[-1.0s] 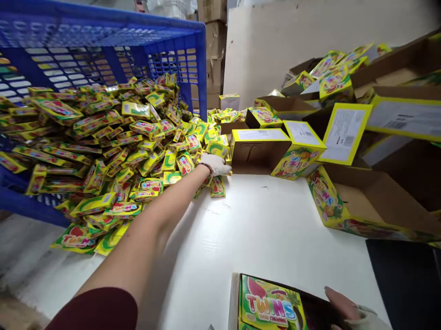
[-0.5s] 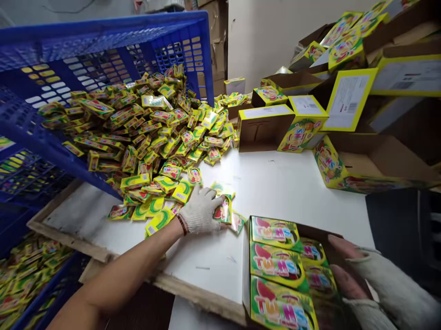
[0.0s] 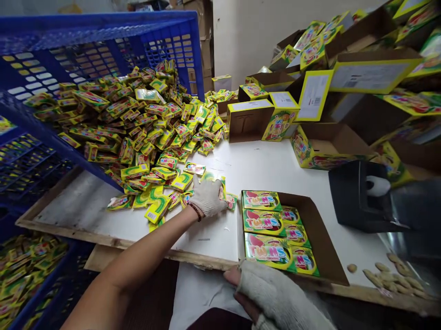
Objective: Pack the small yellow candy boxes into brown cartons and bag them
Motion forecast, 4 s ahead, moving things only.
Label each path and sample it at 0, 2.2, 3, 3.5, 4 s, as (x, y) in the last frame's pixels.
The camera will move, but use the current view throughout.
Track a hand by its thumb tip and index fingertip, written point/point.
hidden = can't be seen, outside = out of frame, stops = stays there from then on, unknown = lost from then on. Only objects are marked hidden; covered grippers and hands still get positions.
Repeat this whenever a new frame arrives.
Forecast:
small yellow candy box: (220, 190) (290, 257) (301, 258) stops
small yellow candy box: hidden (202, 205) (217, 200) (294, 226) (285, 231)
small yellow candy box: hidden (226, 195) (226, 195) (226, 195) (201, 194)
left hand: (228, 201)/(218, 188) (259, 263)/(278, 243) (211, 210)/(216, 186) (280, 273)/(276, 231) (197, 201)/(190, 189)
right hand: (249, 293)/(226, 277) (306, 275)/(288, 254) (285, 214)/(278, 212) (313, 227)/(301, 221) (284, 222)/(276, 217)

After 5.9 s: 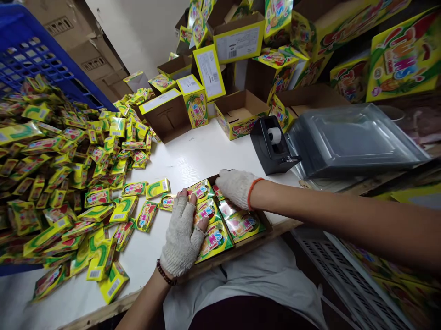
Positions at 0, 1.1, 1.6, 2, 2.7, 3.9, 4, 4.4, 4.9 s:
small yellow candy box: (167, 204) (167, 204) (173, 206) (149, 189) (243, 226) stops
small yellow candy box: (224, 200) (227, 189) (227, 189) (227, 189) (227, 189) (227, 189) hidden hidden hidden
small yellow candy box: (146, 216) (146, 216) (146, 216) (146, 216) (146, 216) (143, 228) (137, 222) (196, 184) (233, 204)
left hand: (203, 216)/(195, 194) (175, 202)/(176, 190) (170, 213)/(167, 204) (166, 192)/(154, 186) (209, 266)/(202, 223) (145, 236)/(136, 225) (145, 226)/(129, 211) (203, 224)/(174, 191) (181, 241)/(176, 214)
right hand: (228, 195)/(222, 189) (207, 199)/(201, 204) unknown

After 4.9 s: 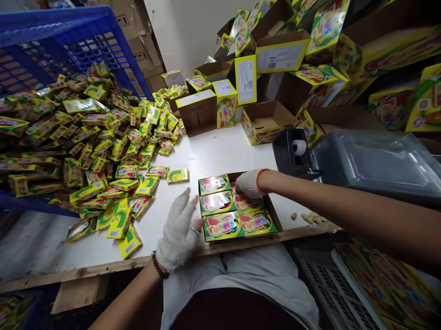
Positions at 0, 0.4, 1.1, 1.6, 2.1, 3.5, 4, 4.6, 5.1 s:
small yellow candy box: (178, 175) (181, 175) (203, 178) (245, 181) (240, 184) stops
small yellow candy box: (119, 223) (119, 223) (119, 223) (119, 223) (119, 223) (119, 223) (117, 226) (212, 174) (231, 181)
left hand: (198, 220)/(197, 196) (176, 184)/(174, 171) (196, 168)/(210, 174) (227, 195)/(216, 175) (225, 199)/(217, 181) (274, 226)/(257, 214) (145, 215)/(139, 207) (192, 183)/(211, 185) (194, 191)/(191, 184)
right hand: (252, 196)/(246, 199) (246, 199)/(239, 193) (238, 169)/(233, 162) (256, 173)/(252, 168) (252, 177)/(248, 177) (251, 184)/(246, 186) unknown

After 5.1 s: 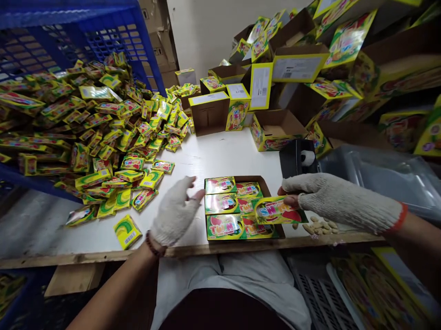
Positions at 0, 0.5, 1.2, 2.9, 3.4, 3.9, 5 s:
small yellow candy box: (241, 182) (254, 189) (252, 199) (260, 225) (254, 228) (262, 225) (262, 225)
small yellow candy box: (127, 232) hidden hidden (233, 207) (237, 205) (257, 175) hidden
small yellow candy box: (143, 199) (143, 199) (143, 199) (143, 199) (143, 199) (143, 199) (164, 194)
left hand: (205, 188)/(200, 180) (163, 202)/(152, 193) unknown

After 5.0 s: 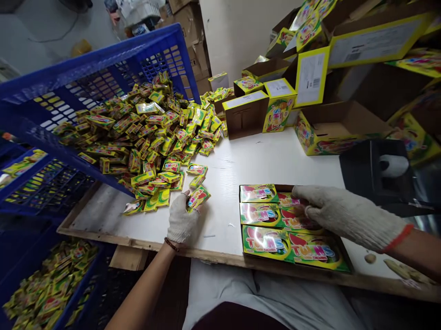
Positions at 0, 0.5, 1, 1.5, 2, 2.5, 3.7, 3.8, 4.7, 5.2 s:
small yellow candy box: (198, 198) (306, 168) (319, 159) (301, 159) (315, 192) (329, 190) (324, 205) (328, 207) (304, 198) (292, 193)
small yellow candy box: (197, 182) (197, 182) (197, 182) (197, 182) (197, 182) (197, 182) (197, 182) (197, 182) (197, 182) (206, 180)
left hand: (199, 203)/(190, 191) (285, 194)/(268, 160) (289, 199)/(294, 193) (281, 215)/(279, 208) (281, 215)/(279, 204) (268, 192)/(268, 186) (316, 208)/(315, 203) (315, 209)/(315, 204) (311, 209)/(310, 209) (207, 185)/(204, 182)

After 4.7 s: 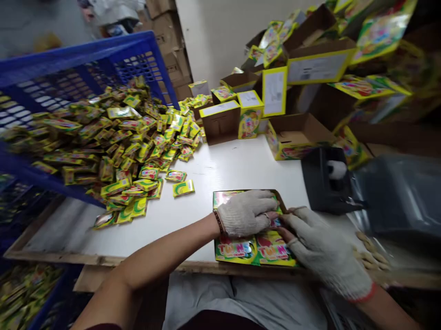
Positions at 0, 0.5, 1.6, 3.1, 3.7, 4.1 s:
small yellow candy box: (262, 201) (252, 197) stops
small yellow candy box: (176, 176) (176, 176) (177, 177) (198, 178) (234, 197) (232, 199)
left hand: (270, 210)/(271, 209) (183, 191)/(181, 188) (178, 182)/(179, 170) (190, 173)/(188, 173) (232, 189)/(232, 185) (234, 201)/(235, 192)
right hand: (281, 222)/(275, 221) (269, 212)/(261, 207) (261, 227)/(260, 231) (257, 201)/(255, 197) (260, 183)/(261, 190) (251, 194)/(252, 196)

